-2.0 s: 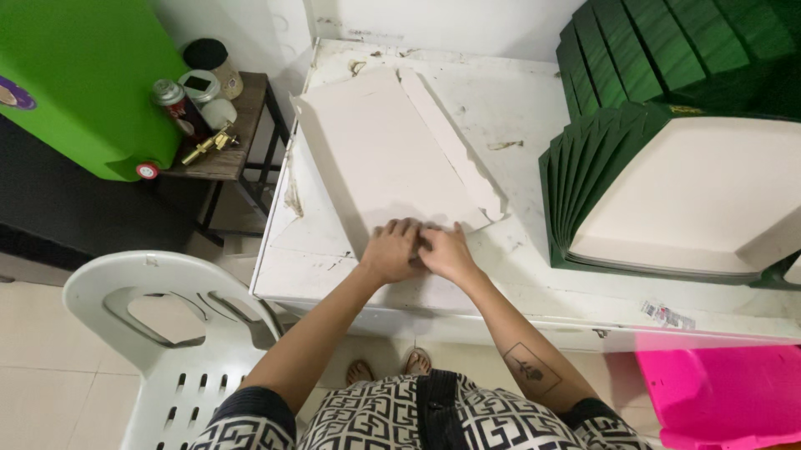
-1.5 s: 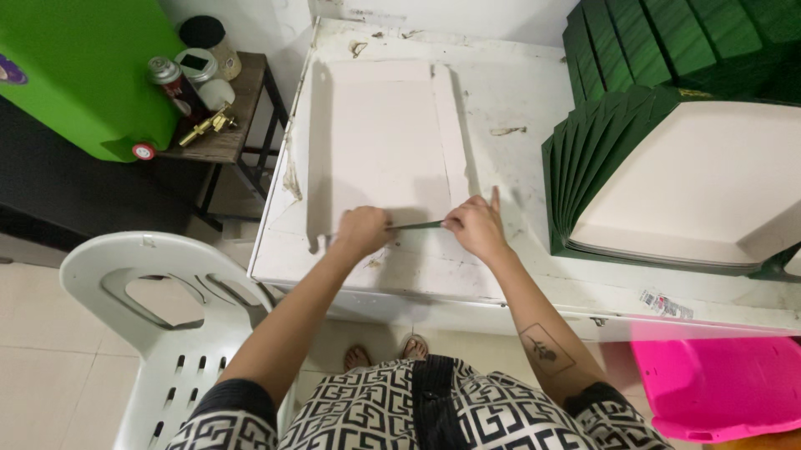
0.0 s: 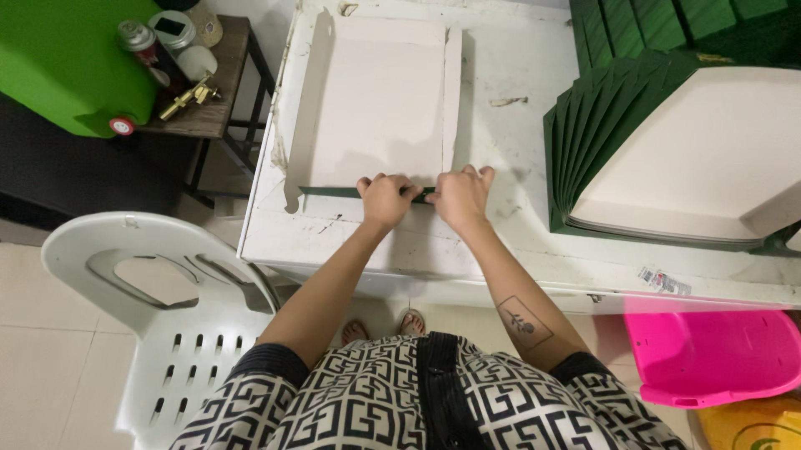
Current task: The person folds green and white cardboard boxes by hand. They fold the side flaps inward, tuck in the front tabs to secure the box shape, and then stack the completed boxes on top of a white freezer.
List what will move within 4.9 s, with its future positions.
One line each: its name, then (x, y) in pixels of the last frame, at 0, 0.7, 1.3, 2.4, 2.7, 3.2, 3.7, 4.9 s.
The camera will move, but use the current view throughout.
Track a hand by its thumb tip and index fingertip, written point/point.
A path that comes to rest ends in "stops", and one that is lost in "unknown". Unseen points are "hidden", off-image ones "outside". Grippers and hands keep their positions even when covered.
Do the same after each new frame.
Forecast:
green and white cardboard box: (378, 110) (378, 100) (376, 103) (376, 103) (381, 102) (363, 103) (363, 107) (366, 113)
left hand: (419, 189)/(411, 195) (293, 197)/(296, 188) (319, 203)/(322, 197) (346, 193)/(339, 192) (341, 195)/(344, 194) (371, 202)/(363, 179) (317, 188)/(330, 184) (307, 173)/(304, 157)
right hand: (429, 200)/(442, 199) (337, 190)/(347, 187) (354, 184)/(366, 193) (355, 182)/(362, 180) (377, 165)/(382, 153) (407, 172)/(414, 153) (452, 171)/(443, 152) (458, 168)/(456, 148)

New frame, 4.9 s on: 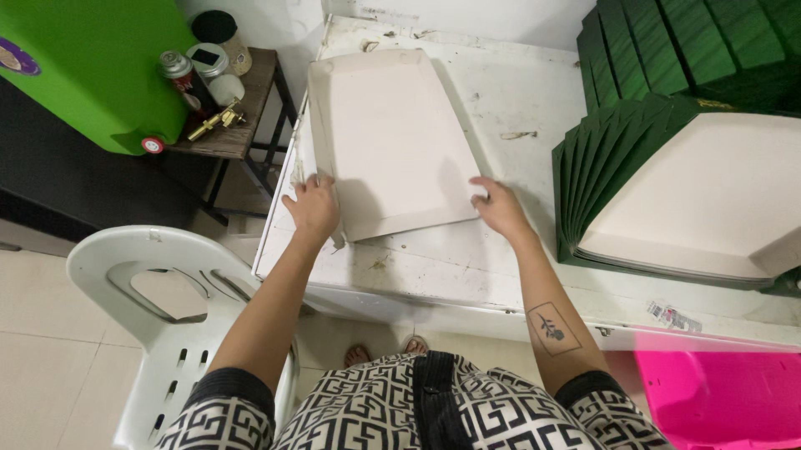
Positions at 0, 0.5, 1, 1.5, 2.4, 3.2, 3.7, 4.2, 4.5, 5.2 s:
green and white cardboard box: (390, 144) (386, 143) (401, 144) (399, 142) (400, 139) (410, 137) (409, 134) (411, 134) (408, 138) (415, 114)
left hand: (331, 197)/(328, 181) (422, 225)/(421, 222) (424, 221)/(417, 223) (424, 221)/(416, 221) (378, 212)/(395, 197) (361, 236)/(360, 226) (369, 222)/(363, 221) (382, 220)/(375, 216) (392, 228)/(386, 220) (359, 193)/(353, 177)
right hand: (475, 198)/(474, 180) (474, 229)/(459, 218) (450, 242)/(461, 228) (449, 226)/(461, 229) (460, 225)/(469, 211) (394, 210)/(405, 217) (392, 210)/(402, 213) (407, 214)/(408, 208) (414, 216)/(416, 212) (466, 161)/(465, 166)

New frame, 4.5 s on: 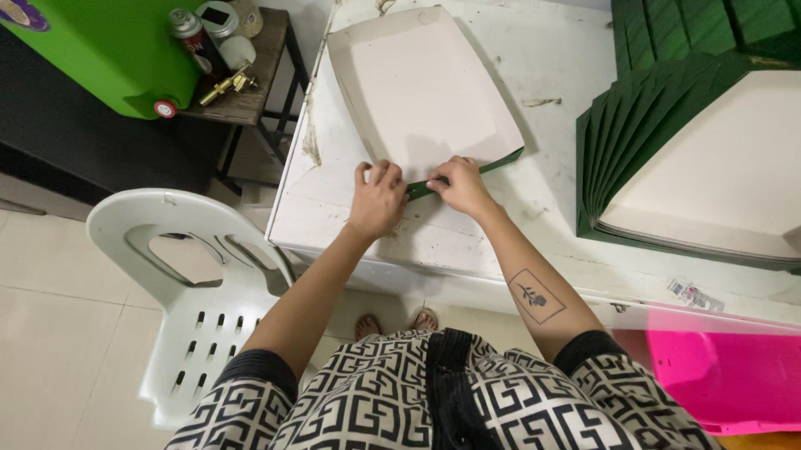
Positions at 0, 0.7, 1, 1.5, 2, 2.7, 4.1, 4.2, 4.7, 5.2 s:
green and white cardboard box: (423, 103) (431, 76) (421, 64) (410, 105) (419, 150) (424, 159) (800, 133) (790, 133) (784, 129) (747, 144)
left hand: (405, 199)/(399, 191) (371, 162)/(365, 144) (366, 155)/(354, 135) (316, 140)/(322, 135) (310, 164)/(292, 148) (296, 183)/(295, 183) (623, 184)/(632, 150) (616, 185)/(629, 146) (611, 186)/(624, 150) (597, 184)/(593, 182)
right hand: (429, 186)/(430, 182) (485, 128)/(484, 133) (534, 101)/(528, 115) (528, 121)/(528, 143) (500, 191)/(502, 198) (531, 213)/(539, 184) outside outside outside outside

